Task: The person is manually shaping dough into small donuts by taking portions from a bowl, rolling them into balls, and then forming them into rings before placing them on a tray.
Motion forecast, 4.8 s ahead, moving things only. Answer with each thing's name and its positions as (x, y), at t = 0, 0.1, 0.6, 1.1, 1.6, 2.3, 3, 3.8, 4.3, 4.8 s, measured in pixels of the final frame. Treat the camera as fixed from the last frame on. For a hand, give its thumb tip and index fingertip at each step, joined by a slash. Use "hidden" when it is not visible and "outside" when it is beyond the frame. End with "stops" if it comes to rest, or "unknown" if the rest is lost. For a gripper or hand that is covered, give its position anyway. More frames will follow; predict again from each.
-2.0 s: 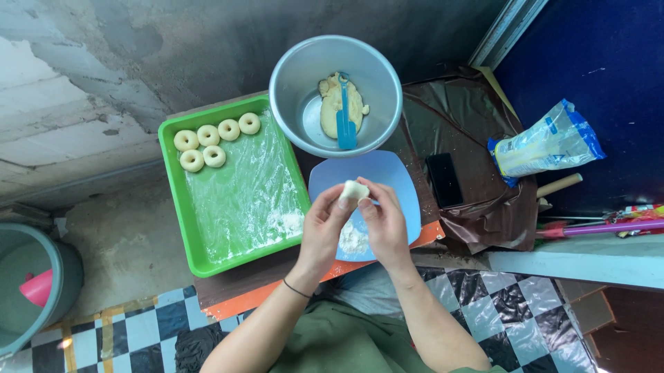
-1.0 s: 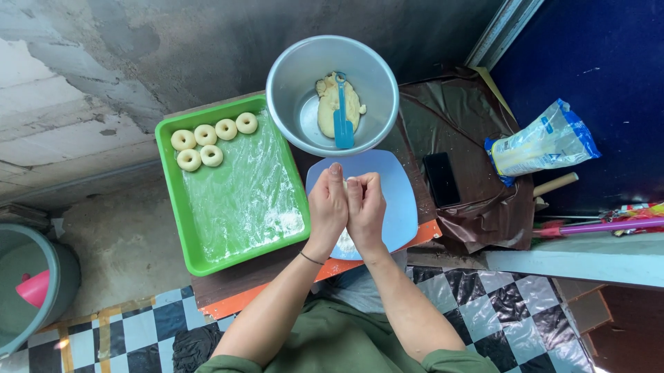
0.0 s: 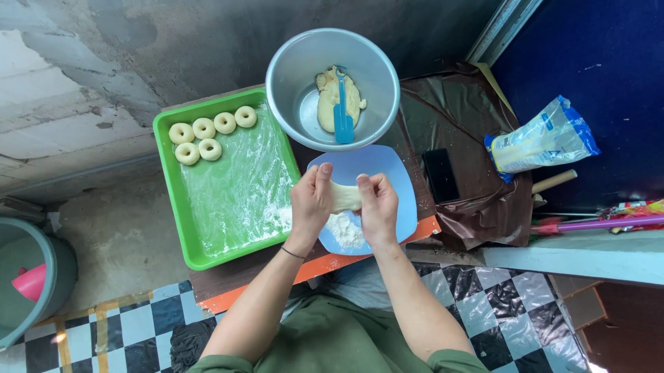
small piece of dough: (345, 197) (349, 188) (340, 186) (360, 188) (358, 182) (358, 192) (370, 190) (376, 194) stops
left hand: (326, 164)/(329, 191) (322, 168)/(340, 185) (347, 192)/(338, 177) (352, 193)/(347, 183) (352, 190)/(345, 184) (353, 197)/(349, 188) (323, 246)/(322, 247) (331, 235)/(328, 243) (331, 240)/(333, 257) (328, 233)/(323, 227)
right hand: (364, 176)/(363, 191) (380, 170)/(360, 175) (366, 203)/(353, 187) (373, 189)/(377, 182) (370, 189)/(373, 182) (358, 205)/(364, 175) (377, 191)/(373, 164) (366, 194)/(380, 192) (361, 147)/(372, 137) (369, 210)/(364, 196)

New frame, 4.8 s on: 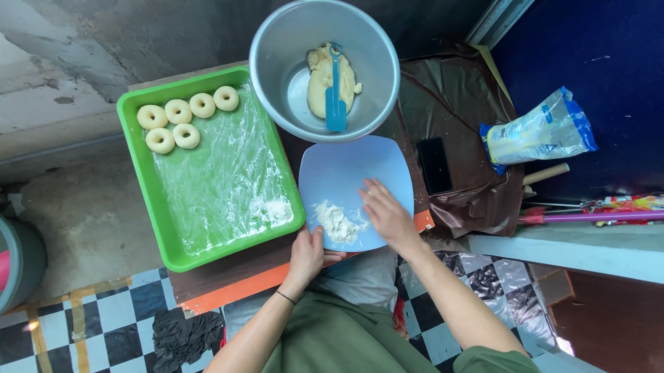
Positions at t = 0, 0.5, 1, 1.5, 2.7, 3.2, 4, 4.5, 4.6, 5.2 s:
small piece of dough: (369, 192) (368, 195) (374, 199) (381, 203) hidden (376, 194) (381, 193) (385, 192) (369, 195) (366, 192)
left hand: (321, 230)/(315, 222) (323, 232)/(324, 241) (324, 230)/(326, 237) (320, 230)/(315, 227) stops
right hand: (364, 205)/(358, 189) (353, 193)/(370, 168) (370, 122)/(368, 120) (374, 204)/(376, 197) (346, 189)/(357, 163) (377, 199)/(369, 182) (348, 166)/(360, 144) (385, 194)/(380, 180) (369, 199)/(368, 178) (345, 200)/(348, 173)

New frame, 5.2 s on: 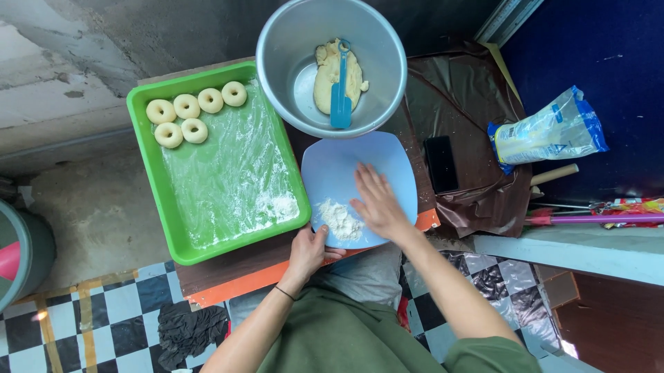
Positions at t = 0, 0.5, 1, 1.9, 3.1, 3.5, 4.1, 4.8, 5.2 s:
small piece of dough: (372, 191) (370, 189) (378, 177) hidden hidden (385, 185) (381, 183) stops
right hand: (351, 198)/(354, 171) (357, 192)/(364, 166) (364, 170)/(388, 145) (359, 174)/(373, 148) (373, 171)/(383, 145) (376, 176)/(386, 153) (349, 194)/(354, 167) (365, 173)/(376, 146) (383, 170)/(390, 151)

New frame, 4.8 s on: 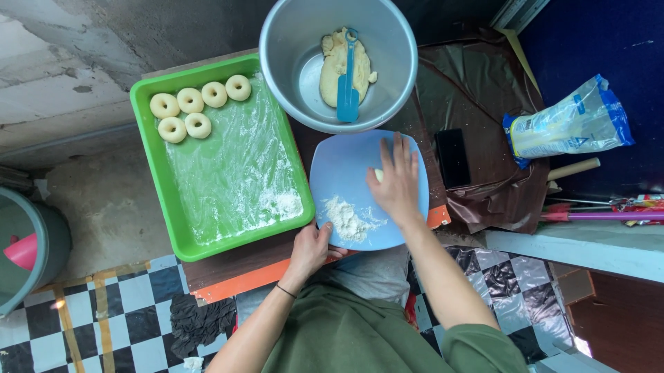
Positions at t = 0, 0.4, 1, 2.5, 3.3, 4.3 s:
small piece of dough: (380, 176) (383, 179) hidden hidden (392, 184) (384, 174)
right hand: (368, 167)/(380, 140) (388, 164)/(394, 144) (355, 183)/(361, 159) (376, 168)/(378, 148) (377, 184)/(391, 171) (371, 166)/(382, 142)

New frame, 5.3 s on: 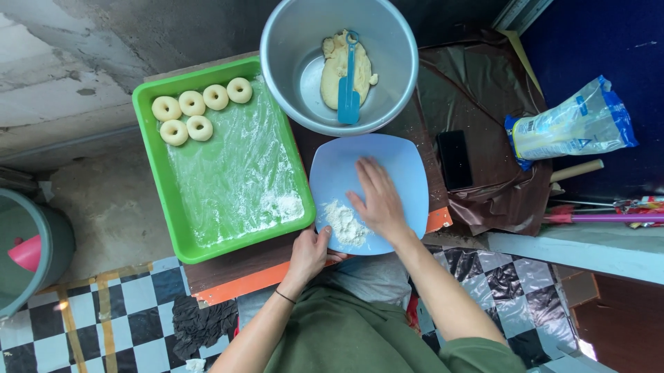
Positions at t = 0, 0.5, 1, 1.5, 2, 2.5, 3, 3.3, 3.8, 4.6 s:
small piece of dough: (376, 182) (371, 185) (379, 176) hidden hidden hidden hidden (391, 177) (392, 183) (393, 193)
right hand: (347, 191)/(356, 164) (355, 193)/(370, 162) (368, 173)/(382, 148) (357, 174)/(364, 149) (343, 189)/(348, 165) (341, 199)/(341, 174) (357, 184)/(364, 160) (389, 176)/(394, 154) (389, 159)/(398, 140) (380, 196)/(397, 169)

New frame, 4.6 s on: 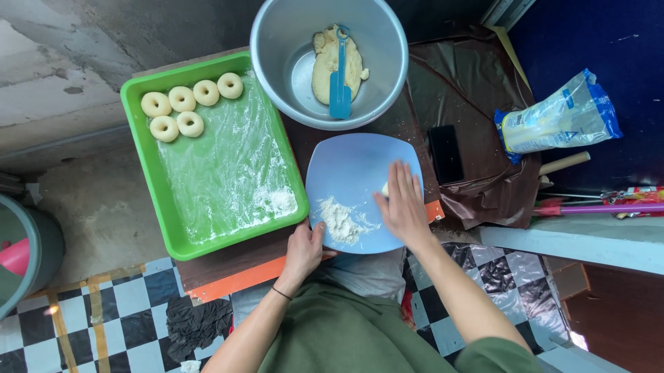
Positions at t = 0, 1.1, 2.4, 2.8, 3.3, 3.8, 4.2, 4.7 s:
small piece of dough: (387, 190) hidden hidden (375, 170) (370, 172) (364, 174) (360, 175) hidden
left hand: (325, 227)/(317, 224) (319, 226)/(311, 224) (317, 228)/(304, 218) (317, 228)/(306, 218) (318, 227)/(309, 223) (319, 230)/(311, 227) (334, 227)/(327, 233) (333, 225)/(326, 230)
right hand: (374, 193)/(390, 166) (363, 156)/(367, 133) (371, 161)/(376, 147) (363, 165)/(375, 148) (353, 164)/(364, 148) (342, 181)/(353, 164) (341, 176)/(353, 158) (349, 196)/(350, 177)

